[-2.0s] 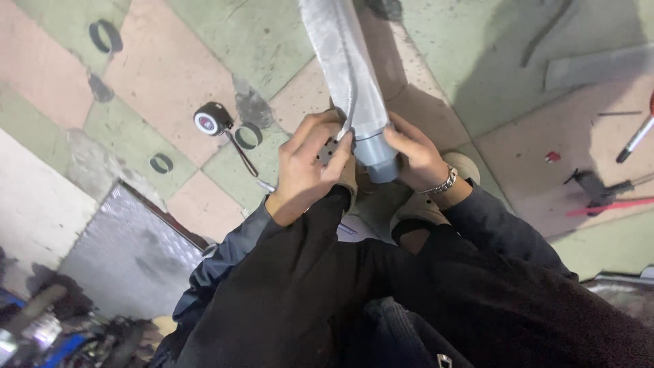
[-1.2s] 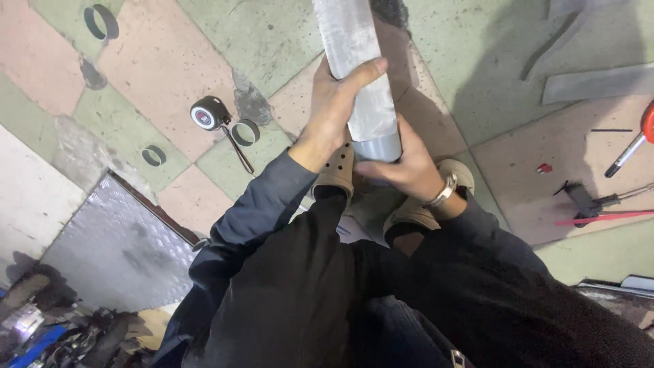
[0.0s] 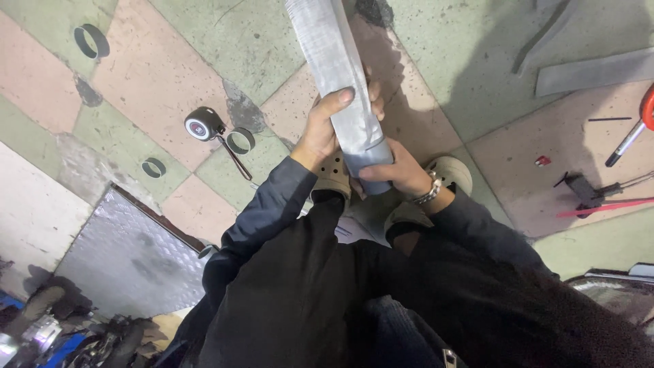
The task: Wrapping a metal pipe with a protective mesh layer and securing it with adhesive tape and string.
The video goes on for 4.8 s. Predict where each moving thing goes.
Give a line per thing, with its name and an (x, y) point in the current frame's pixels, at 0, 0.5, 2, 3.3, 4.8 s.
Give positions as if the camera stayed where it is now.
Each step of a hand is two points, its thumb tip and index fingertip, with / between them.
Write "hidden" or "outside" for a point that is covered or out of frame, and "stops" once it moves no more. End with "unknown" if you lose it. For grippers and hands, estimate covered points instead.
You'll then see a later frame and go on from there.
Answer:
mesh-wrapped grey pipe: (327, 46) (337, 42) (324, 4) (441, 61) (440, 54)
left hand: (357, 88)/(366, 76) (381, 90)/(373, 88) (393, 113)/(389, 102) (424, 76)/(407, 65) (447, 73)/(460, 12)
right hand: (354, 176)/(357, 153) (353, 159)/(381, 125) (361, 163)/(390, 129) (430, 111)/(472, 50) (420, 89)/(470, 50)

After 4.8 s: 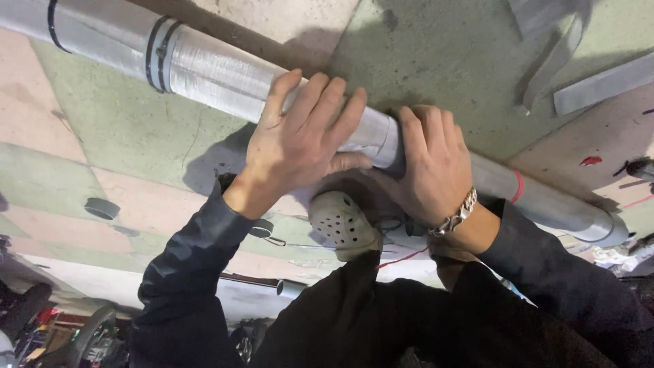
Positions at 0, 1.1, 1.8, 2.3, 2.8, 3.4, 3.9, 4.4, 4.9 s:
mesh-wrapped grey pipe: (363, 133) (369, 154) (387, 159) (383, 149) (382, 141) (381, 134) (376, 135) (376, 132) (377, 129)
left hand: (377, 155)/(360, 87) (343, 161)/(351, 130) (367, 144)/(374, 136) (376, 157)/(384, 131) (376, 158)/(375, 125) (385, 160)/(381, 131) (291, 144)/(296, 116) (354, 158)/(351, 117) (380, 154)/(351, 111)
right hand: (361, 166)/(398, 107) (371, 190)/(401, 121) (407, 192)/(431, 129) (412, 168)/(427, 109) (435, 169)/(403, 113) (393, 146)/(419, 122) (412, 153)/(420, 113) (414, 154)/(422, 110) (404, 149)/(423, 114)

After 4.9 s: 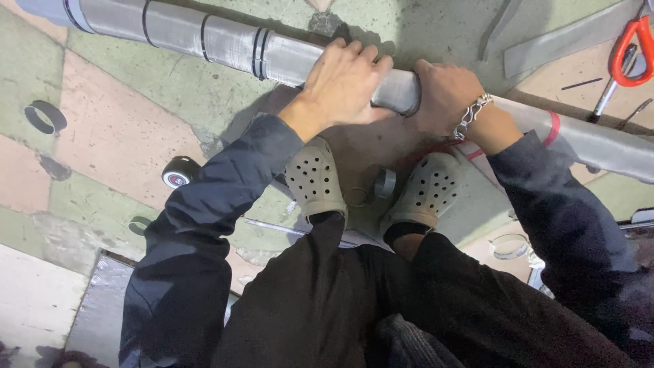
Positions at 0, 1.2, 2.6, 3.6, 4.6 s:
mesh-wrapped grey pipe: (390, 88) (376, 97) (392, 112) (375, 98) (395, 115)
left hand: (390, 110)/(375, 61) (374, 120)/(368, 87) (401, 97)/(403, 84) (370, 79)/(375, 68) (406, 107)/(404, 87)
right hand: (408, 114)/(428, 84) (399, 99)/(402, 48) (396, 137)/(401, 107) (388, 116)/(393, 88) (403, 123)/(395, 114)

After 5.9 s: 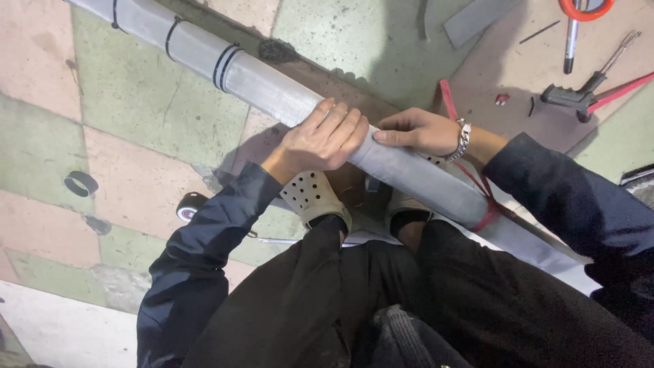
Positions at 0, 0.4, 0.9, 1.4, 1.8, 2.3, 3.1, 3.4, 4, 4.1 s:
mesh-wrapped grey pipe: (353, 141) (358, 125) (361, 85) (360, 82) (362, 84) (362, 89) (360, 95) (358, 95) (353, 76) (353, 77)
left hand: (361, 132)/(363, 118) (344, 151)/(362, 107) (358, 80)/(367, 61) (364, 115)/(369, 64) (364, 111)/(371, 65) (363, 115)/(372, 73) (360, 118)/(371, 79) (358, 119)/(366, 77) (349, 99)/(361, 54) (351, 100)/(360, 54)
right hand: (379, 134)/(382, 149) (373, 134)/(377, 115) (372, 108)/(384, 68) (370, 102)/(381, 65) (378, 120)/(386, 66) (385, 118)/(376, 78) (385, 126)/(357, 84) (380, 124)/(363, 86) (372, 103)/(369, 55) (366, 101)/(372, 54)

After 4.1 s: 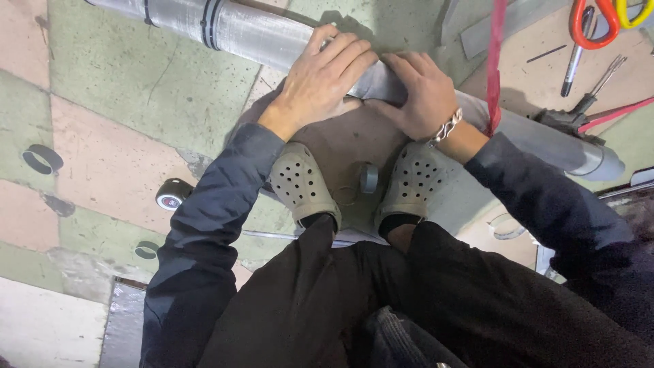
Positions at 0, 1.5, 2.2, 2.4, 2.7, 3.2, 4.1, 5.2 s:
mesh-wrapped grey pipe: (363, 74) (364, 75) (362, 74) (362, 75) (359, 77) (359, 76) (362, 81) (354, 86)
grey adhesive tape roll: (42, 159) (42, 159) (42, 159) (42, 159) (42, 159) (42, 159) (42, 159) (120, 171)
left hand: (356, 97)/(374, 51) (358, 96)/(374, 58) (350, 86)/(336, 67) (331, 88)/(314, 67) (330, 90)/(330, 57) (327, 86)/(350, 44) (356, 63)/(360, 48) (126, 158)/(110, 163)
right hand: (373, 100)/(385, 53) (371, 101)/(384, 58) (370, 101)/(385, 57) (371, 102)/(385, 59) (370, 102)/(384, 59) (369, 102)/(383, 61) (367, 100)/(380, 65) (367, 109)/(373, 72)

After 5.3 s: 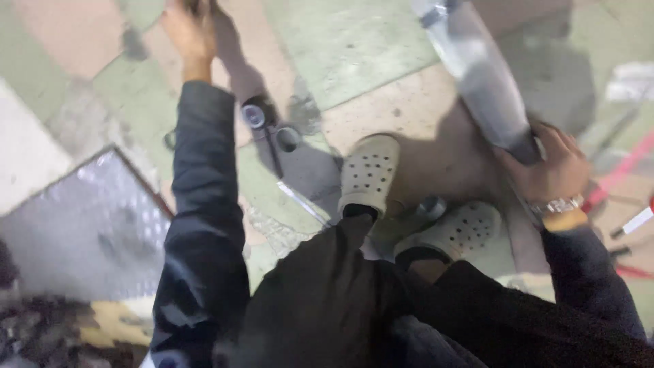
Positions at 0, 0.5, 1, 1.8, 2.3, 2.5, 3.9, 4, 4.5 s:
mesh-wrapped grey pipe: (508, 123) (524, 126) (557, 144) (552, 146) (531, 137) (532, 133) (474, 130) (466, 132) (464, 139)
grey adhesive tape roll: (192, 6) (533, 177) (589, 200) (592, 186) (559, 174) (562, 169) hidden hidden hidden
left hand: (205, 1)/outside (482, 152)/(497, 141) (519, 154)/(540, 145) (500, 173)/(502, 157) (488, 164)/(493, 154) (485, 159)/(496, 152) (480, 130)/(474, 108) (470, 134)/(471, 108) (483, 148)/(489, 114)
right hand: (498, 147)/(532, 122) (517, 150)/(550, 122) (531, 174)/(548, 149) (530, 170)/(537, 149) (545, 149)/(546, 131) (550, 143)/(551, 128) (463, 187)/(519, 140) (458, 200)/(492, 165) (459, 207)/(480, 183)

